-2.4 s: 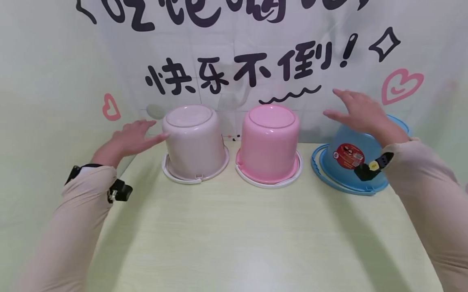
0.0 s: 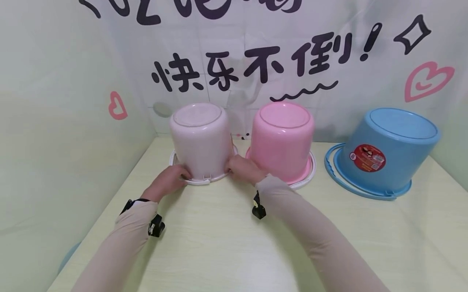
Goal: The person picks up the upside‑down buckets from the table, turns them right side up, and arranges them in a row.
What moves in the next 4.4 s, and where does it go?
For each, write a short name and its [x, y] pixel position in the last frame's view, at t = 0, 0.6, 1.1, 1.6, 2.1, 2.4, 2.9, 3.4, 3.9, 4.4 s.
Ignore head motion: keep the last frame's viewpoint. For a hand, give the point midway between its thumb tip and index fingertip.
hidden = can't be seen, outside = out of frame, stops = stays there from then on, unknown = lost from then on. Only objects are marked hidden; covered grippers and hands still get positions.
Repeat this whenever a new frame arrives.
pale pinkish-white bucket: [202, 143] [202, 142] [199, 140] [197, 136] [195, 127] [195, 125] [202, 130] [202, 135] [200, 140] [200, 142]
left hand: [182, 182] [183, 182] [179, 180] [174, 174] [173, 166] [173, 158] [174, 142] [169, 129] [164, 120] [163, 117]
right hand: [221, 174] [221, 173] [220, 170] [219, 162] [221, 149] [224, 137] [228, 120] [221, 111] [215, 105] [212, 105]

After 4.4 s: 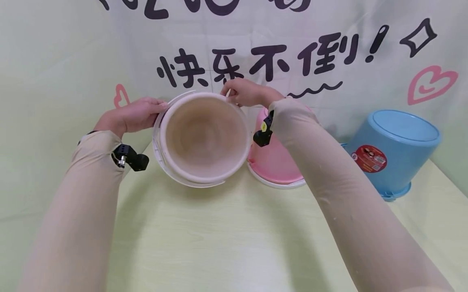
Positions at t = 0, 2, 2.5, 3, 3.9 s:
pale pinkish-white bucket: [203, 138] [200, 128] [201, 129] [200, 133] [198, 137]
right hand: [218, 100] [224, 101] [228, 105] [226, 105] [225, 108]

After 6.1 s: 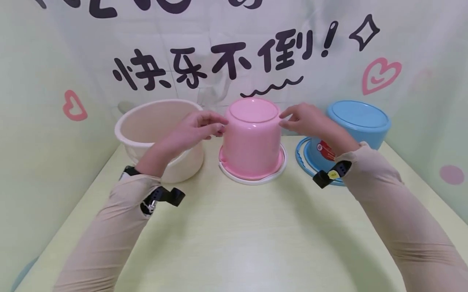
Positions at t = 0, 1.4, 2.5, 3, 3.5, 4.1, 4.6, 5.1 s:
pink bucket: [252, 140] [252, 140] [253, 138] [253, 134] [251, 131] [252, 122] [249, 124] [250, 134]
left hand: [218, 125] [235, 177] [231, 178] [233, 171] [227, 165] [226, 154] [220, 136] [219, 124]
right hand: [273, 123] [266, 171] [265, 176] [269, 170] [269, 165] [273, 155] [268, 135] [264, 118]

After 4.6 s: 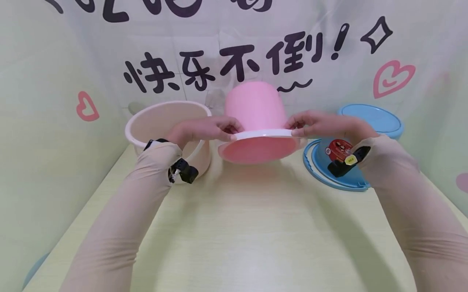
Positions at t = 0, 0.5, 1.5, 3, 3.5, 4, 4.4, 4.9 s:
pink bucket: [258, 124] [260, 135] [263, 141] [263, 136] [262, 142] stops
left hand: [232, 136] [231, 124] [233, 102] [226, 103] unknown
right hand: [280, 135] [275, 117] [274, 99] [285, 104] [283, 110] [284, 113] [286, 115] [294, 112]

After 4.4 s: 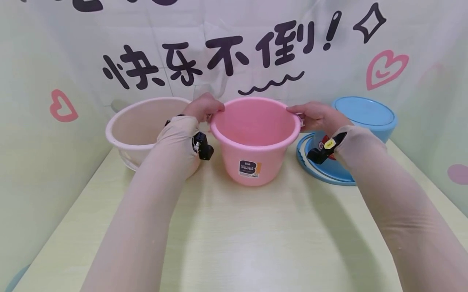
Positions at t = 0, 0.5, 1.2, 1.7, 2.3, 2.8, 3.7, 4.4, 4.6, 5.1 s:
right hand: [278, 110] [286, 107] [306, 104] [340, 118] [362, 148] [364, 162] [354, 181] stops

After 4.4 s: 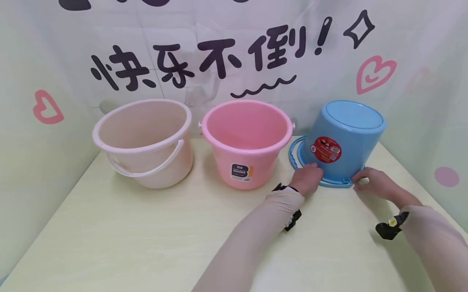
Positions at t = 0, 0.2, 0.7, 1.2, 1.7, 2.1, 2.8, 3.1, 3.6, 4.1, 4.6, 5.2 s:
blue bucket with red sticker: [342, 144] [341, 143] [342, 143] [341, 137] [346, 133] [348, 122] [352, 124] [355, 134] [359, 145] [368, 149] [376, 145] [362, 133]
left hand: [311, 179] [310, 180] [312, 178] [313, 175] [319, 170] [326, 155] [332, 131] [330, 126] [327, 125] [326, 128] [324, 125] [316, 124]
right hand: [345, 184] [346, 184] [347, 184] [352, 178] [362, 170] [372, 155] [375, 125] [375, 116] [370, 107] [373, 103] [396, 107] [398, 125]

